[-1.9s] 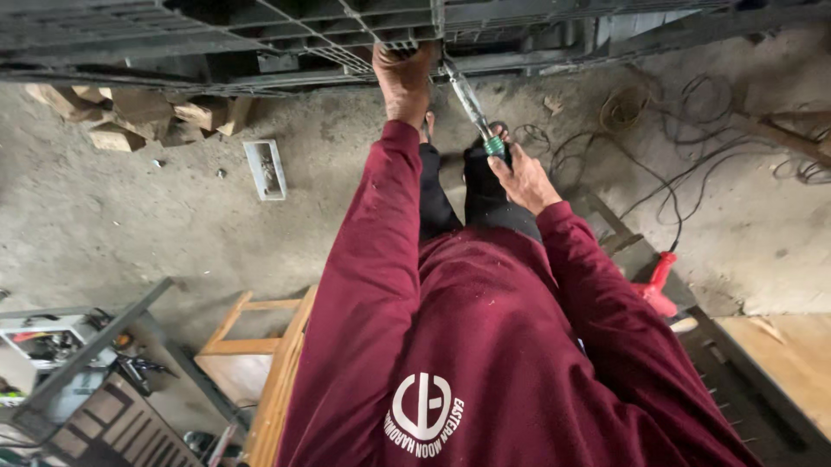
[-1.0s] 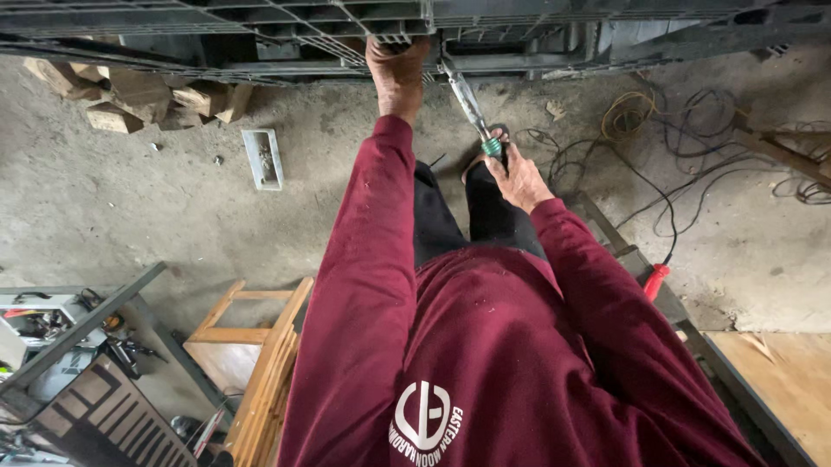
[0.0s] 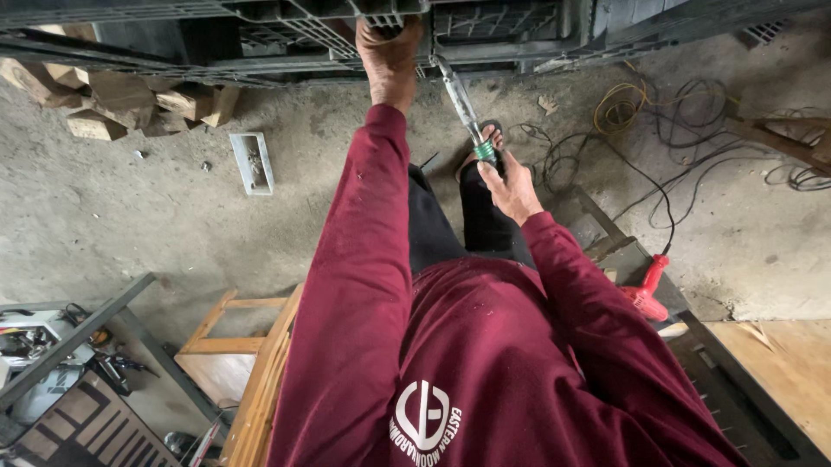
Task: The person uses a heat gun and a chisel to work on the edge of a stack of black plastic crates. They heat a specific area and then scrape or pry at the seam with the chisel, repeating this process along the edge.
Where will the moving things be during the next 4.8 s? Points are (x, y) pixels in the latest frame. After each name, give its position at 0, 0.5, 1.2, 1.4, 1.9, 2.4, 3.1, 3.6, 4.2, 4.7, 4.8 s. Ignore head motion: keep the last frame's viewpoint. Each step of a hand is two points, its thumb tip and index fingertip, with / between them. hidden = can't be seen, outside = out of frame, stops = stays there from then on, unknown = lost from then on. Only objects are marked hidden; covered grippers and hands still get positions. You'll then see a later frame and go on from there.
green-handled metal chisel tool: (474, 130) (471, 128) (455, 137) (452, 141) (446, 144) (452, 142) (456, 138) (447, 137) (445, 119) (438, 121) (437, 122)
left hand: (394, 16)/(388, 10) (413, 15)/(396, 6) (418, 26)/(403, 8) (424, 35)/(412, 24) (404, 39)/(390, 28) (393, 51)/(378, 43) (391, 50)/(371, 43) (392, 56)/(378, 46) (398, 52)/(391, 48) (394, 49)/(381, 38) (394, 44)/(382, 35)
right hand: (482, 164)/(492, 163) (477, 160)/(490, 155) (453, 170)/(473, 164) (447, 175)/(469, 172) (446, 177)/(469, 171) (456, 175)/(481, 153) (463, 171)/(489, 141) (452, 172)/(468, 157) (447, 157)/(468, 146) (438, 157)/(465, 137) (437, 155)/(458, 142)

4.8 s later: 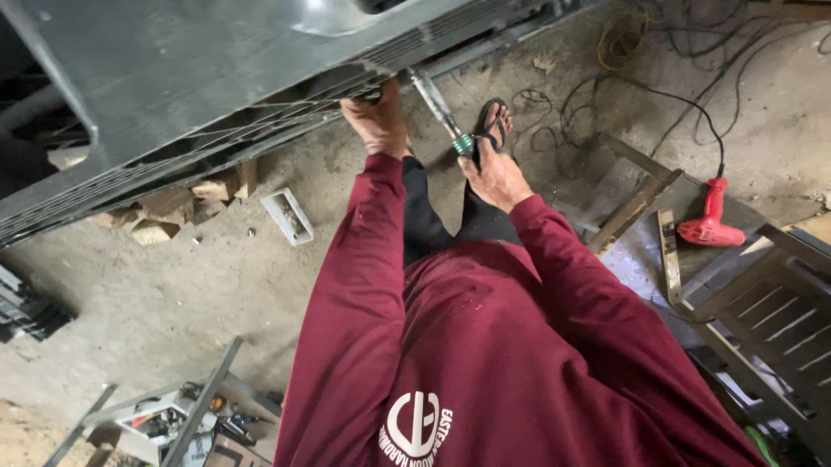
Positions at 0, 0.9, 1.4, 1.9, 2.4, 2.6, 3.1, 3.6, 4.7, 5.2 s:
green-handled metal chisel tool: (453, 128) (457, 125) (490, 169) (584, 263) (599, 297) (610, 279) (595, 268) (620, 248) (625, 207) (615, 159)
red heat gun: (710, 227) (710, 227) (710, 227) hidden hidden hidden hidden hidden (730, 154) (634, 93)
left hand: (389, 73)/(377, 70) (371, 89)/(347, 78) (308, 118)/(267, 121) (387, 219)/(382, 214) (344, 144)/(327, 125) (335, 127)/(337, 109) (482, 246)/(480, 246) (496, 273)/(487, 270) (642, 129)/(659, 128) (554, 122)/(550, 110)
right hand: (463, 159)/(479, 140) (471, 157)/(485, 136) (476, 214)/(483, 196) (544, 275)/(541, 262) (562, 294)/(563, 290) (572, 277)/(578, 278) (566, 265)/(573, 269) (598, 248)/(601, 249) (617, 215)/(604, 200) (590, 180)/(593, 171)

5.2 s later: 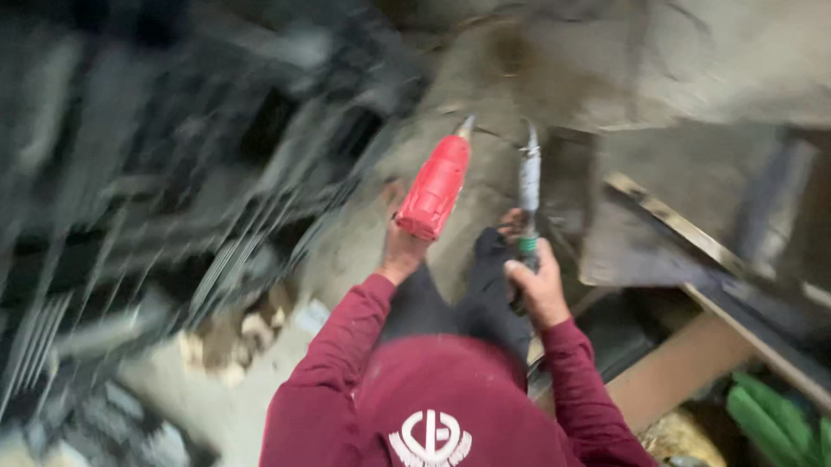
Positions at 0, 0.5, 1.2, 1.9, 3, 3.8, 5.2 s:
green-handled metal chisel tool: (528, 222) (431, 202) (429, 180) (442, 162) (392, 166) (387, 174) (391, 156)
red heat gun: (434, 189) (138, 243) (106, 225) outside outside (31, 284) (29, 288)
left hand: (435, 222)/(429, 210) (331, 215)/(342, 214) (340, 203)/(347, 210) (361, 198)/(334, 188) (314, 203)/(322, 202) (312, 198)/(325, 201) (315, 197)/(326, 197)
right hand: (508, 263)/(513, 246) (440, 241)/(444, 221) (445, 200)/(451, 200) (459, 184)/(465, 179) (413, 182)/(414, 173) (405, 189)/(407, 174) (409, 169)/(411, 156)

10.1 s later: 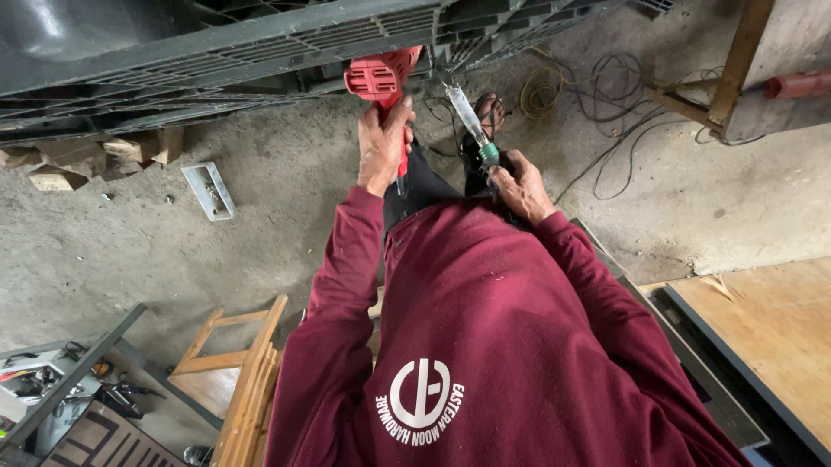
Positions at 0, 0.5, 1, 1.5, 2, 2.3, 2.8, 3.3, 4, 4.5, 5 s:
green-handled metal chisel tool: (482, 139) (481, 138) (479, 137) (465, 130) (443, 137) (443, 136) (447, 141) (447, 142) stops
left hand: (407, 100)/(407, 107) (406, 95)/(405, 100) (406, 91)/(404, 96) (397, 88)/(397, 96) (398, 81)/(394, 86) (389, 81)/(383, 92) (388, 86)/(383, 93) (392, 97)/(387, 106) (391, 114)/(388, 117) stops
right hand: (494, 169)/(494, 163) (493, 167)/(494, 165) (491, 168)/(494, 166) (474, 163)/(477, 148) (441, 172)/(450, 155) (440, 170)/(449, 153) (445, 173)/(453, 156) stops

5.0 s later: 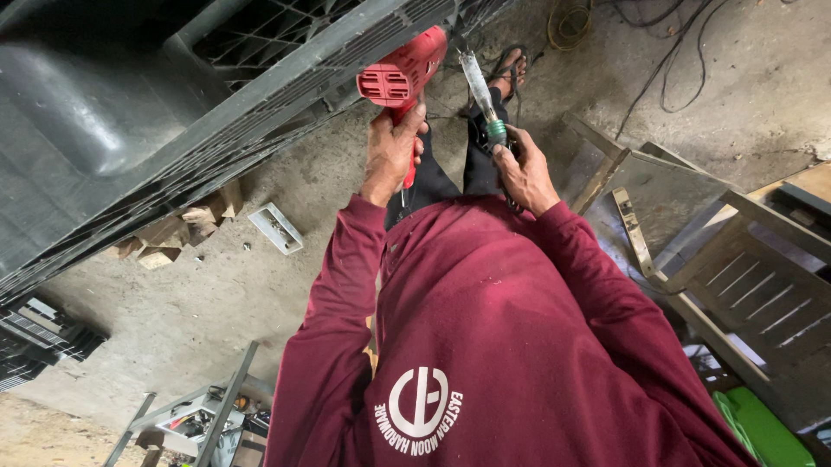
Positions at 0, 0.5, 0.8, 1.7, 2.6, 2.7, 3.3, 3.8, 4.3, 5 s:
green-handled metal chisel tool: (490, 115) (490, 116) (489, 116) (491, 114) (483, 100) (481, 97) (469, 69) (467, 58) (484, 82) (480, 64)
red heat gun: (400, 74) (401, 76) (400, 75) (389, 80) (380, 79) (381, 76) (379, 76) stops
left hand: (422, 107)/(419, 113) (421, 109)/(419, 111) (421, 107)/(420, 112) (410, 107)/(413, 111) (404, 100)/(408, 105) (404, 99)/(408, 103) stops
right hand: (497, 148)/(500, 128) (496, 148)/(499, 129) (495, 150)/(500, 129) (498, 147)/(501, 128) (492, 139)/(502, 106) (487, 136)/(500, 101) (473, 110)/(489, 71) (469, 104)/(487, 59) (496, 122)/(506, 80) (493, 108)/(496, 58)

